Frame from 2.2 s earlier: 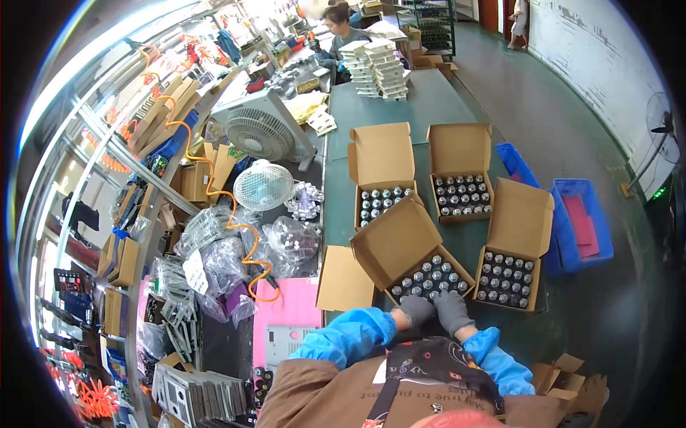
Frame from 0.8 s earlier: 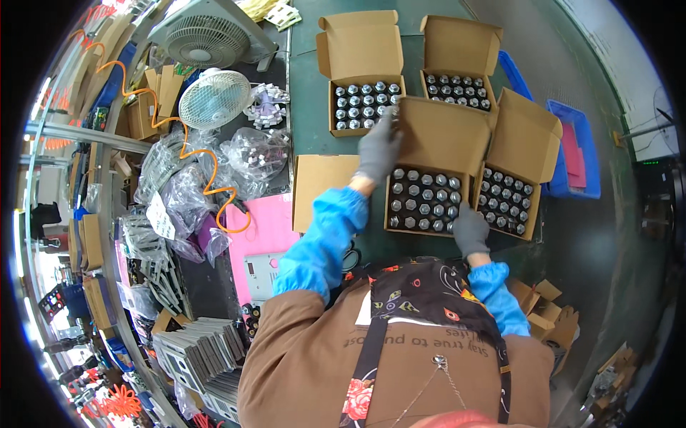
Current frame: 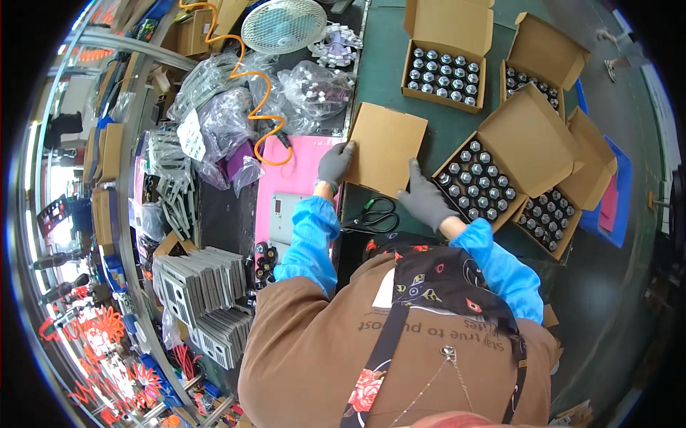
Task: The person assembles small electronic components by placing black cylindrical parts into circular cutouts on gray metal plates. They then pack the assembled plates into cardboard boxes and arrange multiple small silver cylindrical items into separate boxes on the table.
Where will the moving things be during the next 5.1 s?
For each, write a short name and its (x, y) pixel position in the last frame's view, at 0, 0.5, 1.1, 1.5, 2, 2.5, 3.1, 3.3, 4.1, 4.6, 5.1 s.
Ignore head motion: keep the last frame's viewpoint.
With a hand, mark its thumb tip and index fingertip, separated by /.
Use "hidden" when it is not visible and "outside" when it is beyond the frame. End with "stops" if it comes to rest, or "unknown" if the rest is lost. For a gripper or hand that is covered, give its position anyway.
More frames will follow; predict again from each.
cardboard box with hinged lid: (386, 148) (394, 150) (401, 148) (385, 141) (379, 138) stops
chrome and black lug nut: hidden hidden hidden hidden hidden (421, 148) (448, 145) (450, 148) (458, 153) (457, 157) hidden
chrome and black lug nut: hidden hidden hidden hidden hidden hidden (420, 149) (419, 149) (437, 148) (437, 137) hidden
left hand: (352, 143)/(348, 147) (374, 151)/(368, 160) (428, 180)/(415, 179) (326, 106)/(320, 93) (345, 127)/(348, 116) (413, 188)/(411, 172) (411, 183)/(408, 179) (414, 169)/(417, 165) (430, 155)/(429, 145) (440, 145)/(435, 127) (431, 164)/(428, 157)
right hand: (401, 194)/(418, 160) (405, 181)/(424, 165) (430, 165)/(407, 161) (416, 195)/(413, 196) (417, 157)/(422, 154) (429, 161)/(426, 148) (440, 153)/(447, 139) (442, 157)/(451, 143) (452, 161)/(460, 151) (450, 165)/(458, 152) (439, 149)/(438, 146)

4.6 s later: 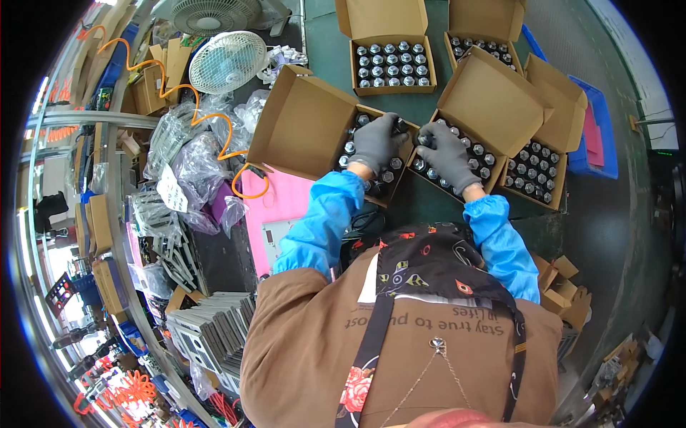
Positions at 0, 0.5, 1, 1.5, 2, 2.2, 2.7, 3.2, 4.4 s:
chrome and black lug nut: (424, 139) hidden hidden hidden (399, 130) hidden hidden hidden hidden
left hand: (406, 133)/(396, 117) (403, 154)/(399, 148) (369, 130)/(375, 119) (386, 130)/(377, 122) (376, 123)/(370, 113) (376, 129)/(374, 118) (347, 125)/(346, 121) (362, 135)/(358, 127) (341, 168)/(341, 160)
right hand: (420, 150)/(425, 135) (406, 137)/(405, 134) (387, 134)/(387, 126) (402, 132)/(395, 121) (400, 132)/(400, 121) (396, 132)/(394, 129) (389, 134)/(388, 129) (367, 123)/(367, 120) (361, 136)/(353, 131)

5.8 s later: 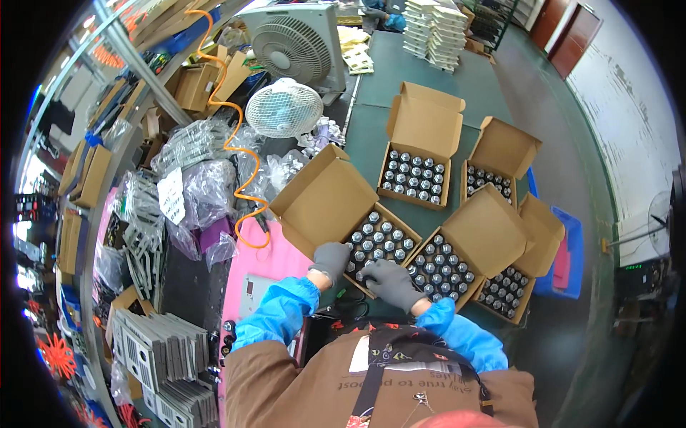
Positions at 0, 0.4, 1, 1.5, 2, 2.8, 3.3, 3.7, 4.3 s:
left hand: (342, 256)/(344, 252) (348, 253)/(345, 241) (344, 254)/(344, 243) (342, 273)/(333, 272) (330, 235)/(324, 236) (353, 282)/(345, 269) (409, 335)/(404, 324) (412, 330)/(407, 321) (418, 328)/(414, 319)
right hand: (370, 284)/(368, 275) (398, 277)/(392, 284) (377, 286)/(367, 274) (372, 286)/(370, 282) (397, 246)/(404, 238) (396, 313)/(398, 307) (382, 332)/(378, 323) (383, 334)/(379, 325) (387, 329)/(384, 323)

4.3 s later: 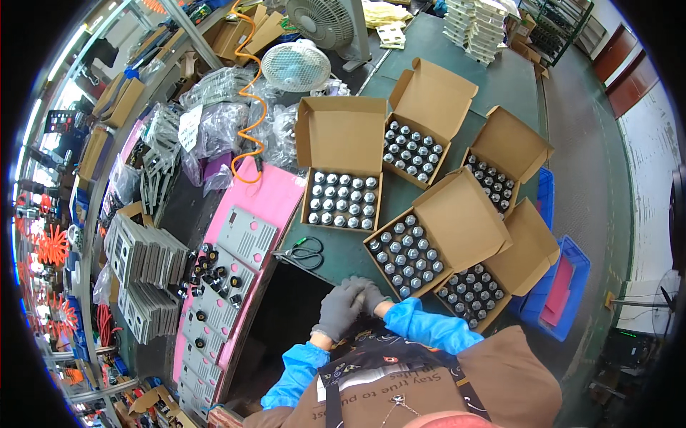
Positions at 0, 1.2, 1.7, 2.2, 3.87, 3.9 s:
left hand: (363, 298)/(363, 289) (341, 388)/(346, 386) (351, 373)/(355, 374) (343, 384)/(343, 387) (349, 360)/(354, 358) (346, 356)/(351, 354)
right hand: (346, 296)/(345, 289) (344, 339)/(349, 336) (327, 331)/(319, 330) (327, 328)/(325, 329) stops

